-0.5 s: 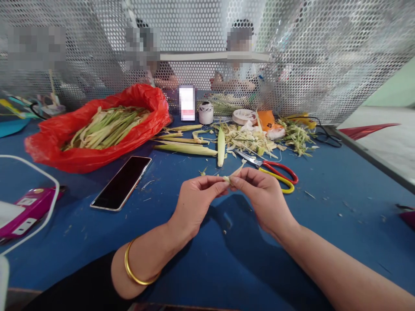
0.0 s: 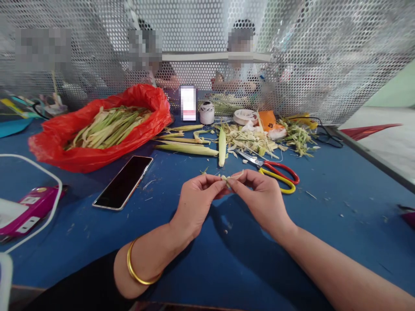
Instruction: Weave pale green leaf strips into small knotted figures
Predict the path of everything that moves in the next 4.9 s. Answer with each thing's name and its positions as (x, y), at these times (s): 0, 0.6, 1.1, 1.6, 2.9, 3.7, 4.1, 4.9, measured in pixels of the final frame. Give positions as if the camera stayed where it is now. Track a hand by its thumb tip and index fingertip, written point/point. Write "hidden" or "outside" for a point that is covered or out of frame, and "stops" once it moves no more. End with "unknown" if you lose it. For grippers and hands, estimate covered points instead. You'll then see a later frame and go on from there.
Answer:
small pale green leaf knot: (224, 179) (224, 180) (228, 178) (227, 178) (205, 162) (201, 158) (203, 161) (218, 178)
scissors with red and yellow handles: (270, 169) (270, 169) (270, 169) hidden (264, 170) (255, 181) (248, 190) (275, 181)
left hand: (230, 180)/(226, 183) (228, 182)/(223, 182) (229, 179)/(227, 180) (231, 178)/(229, 182) (204, 160)/(207, 163) (198, 157)/(199, 158) (207, 162)/(206, 163) (214, 170)/(213, 175)
right hand: (229, 180)/(230, 187) (228, 181)/(230, 187) (231, 180)/(231, 185) (231, 181)/(230, 184) (284, 179)/(267, 159) (248, 200)/(243, 171) (238, 201)/(235, 181) (269, 183)/(267, 173)

